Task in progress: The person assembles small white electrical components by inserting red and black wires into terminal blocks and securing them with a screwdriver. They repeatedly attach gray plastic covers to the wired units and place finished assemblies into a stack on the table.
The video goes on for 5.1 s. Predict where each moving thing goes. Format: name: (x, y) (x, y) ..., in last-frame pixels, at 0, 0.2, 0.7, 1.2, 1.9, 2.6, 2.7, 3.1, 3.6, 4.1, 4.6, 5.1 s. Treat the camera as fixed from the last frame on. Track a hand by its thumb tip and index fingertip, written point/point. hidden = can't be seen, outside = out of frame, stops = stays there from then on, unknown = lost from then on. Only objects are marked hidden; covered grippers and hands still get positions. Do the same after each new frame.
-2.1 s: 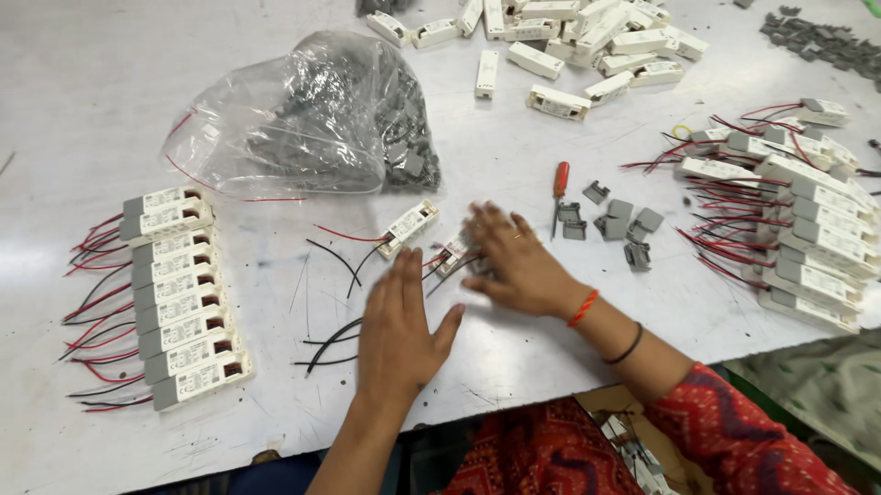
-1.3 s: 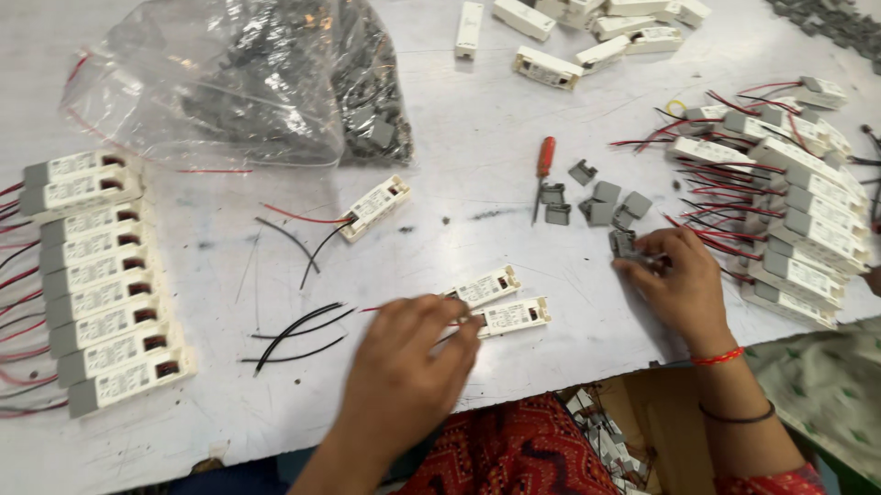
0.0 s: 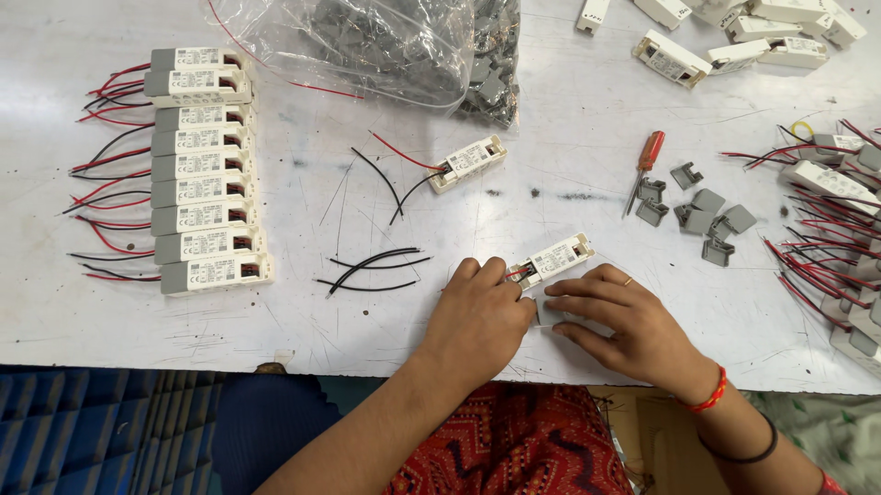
white wired driver module: (564, 309) (563, 309) (563, 311) (548, 320) (556, 331) (562, 333) (560, 330) (568, 323) (590, 346) (587, 345) (441, 270) (175, 123)
gray plastic cover: (546, 309) (548, 309) (546, 312) (527, 322) hidden hidden hidden hidden hidden hidden (442, 240) (124, 114)
left hand: (516, 317)/(515, 325) (518, 316)/(512, 322) (517, 317)/(512, 324) (555, 345)/(519, 300) (550, 355)/(541, 314) (544, 350)/(541, 320) (546, 348)/(542, 317) (574, 362)/(545, 279) (553, 373)/(553, 327) (559, 374)/(555, 326) (453, 274)/(436, 245) (151, 111)/(139, 129)
right hand: (561, 335)/(551, 304) (565, 334)/(555, 307) (565, 336)/(554, 311) (560, 345)/(549, 321) (560, 359)/(557, 313) (557, 350)/(561, 315) (560, 346)/(564, 312) (621, 310)/(574, 296) (687, 241)/(634, 308) (669, 232)/(621, 295) (625, 231)/(579, 251) (623, 259)/(592, 280)

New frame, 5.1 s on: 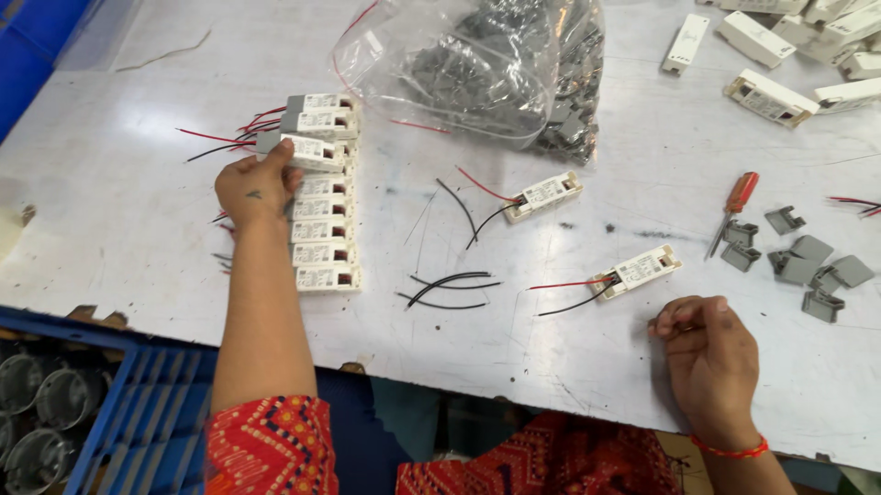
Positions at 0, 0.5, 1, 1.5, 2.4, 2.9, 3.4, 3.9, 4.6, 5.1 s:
white wired driver module: (639, 271) (639, 271) (639, 271) (650, 265) (661, 340) (647, 343) (637, 348) (672, 338) (643, 324) (647, 341)
white wired driver module: (303, 151) (318, 151) (334, 140) (324, 142) stops
gray plastic cover: (268, 144) (287, 141) (304, 140) (295, 143) stops
gray plastic cover: (741, 256) (741, 256) (741, 256) (761, 243) (722, 297) (623, 342) (618, 346) (618, 340) (618, 332) hidden
left hand: (289, 142)/(279, 156) (301, 166)/(283, 150) (380, 168)/(364, 151) (593, 298)/(603, 282) (597, 349)/(599, 346) (596, 348)/(602, 344) (595, 347)/(599, 345) (595, 356)/(584, 346) (586, 349)/(576, 334) (661, 397)/(619, 282)
right hand: (724, 302)/(686, 321) (734, 305)/(694, 322) (737, 322)/(699, 336) (752, 250)/(778, 240) (726, 307)/(751, 298) (632, 373)/(624, 343) (632, 373)/(621, 344) (682, 275)/(593, 233) (648, 246)/(612, 273) (771, 234)/(707, 304)

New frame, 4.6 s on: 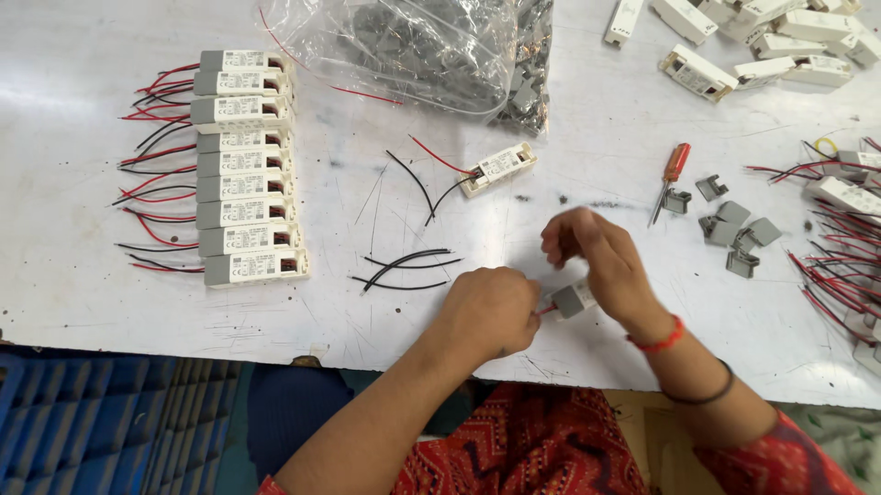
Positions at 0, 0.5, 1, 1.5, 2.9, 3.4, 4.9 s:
white wired driver module: (586, 292) (592, 307) (593, 299) (591, 298) (232, 133) (248, 126) (248, 126)
white wired driver module: (498, 168) (498, 168) (498, 168) (498, 168) (498, 168) (498, 168) (574, 292)
gray plastic cover: (567, 301) hidden hidden hidden (195, 130) (212, 126) (212, 126)
gray plastic cover: (676, 202) (676, 202) (676, 202) (676, 202) (676, 202) (676, 202) (610, 265)
left hand: (534, 320)/(524, 306) (608, 358)/(563, 253) (597, 333)/(556, 310) (581, 323)/(573, 287) (261, 163)/(215, 160) (374, 138)/(368, 123) (518, 307)/(528, 315)
right hand: (591, 216)/(556, 244) (697, 201)/(645, 269) (690, 199)/(625, 249) (723, 209)/(643, 265) (639, 235)/(599, 262) (658, 237)/(638, 247) (604, 279)/(604, 261)

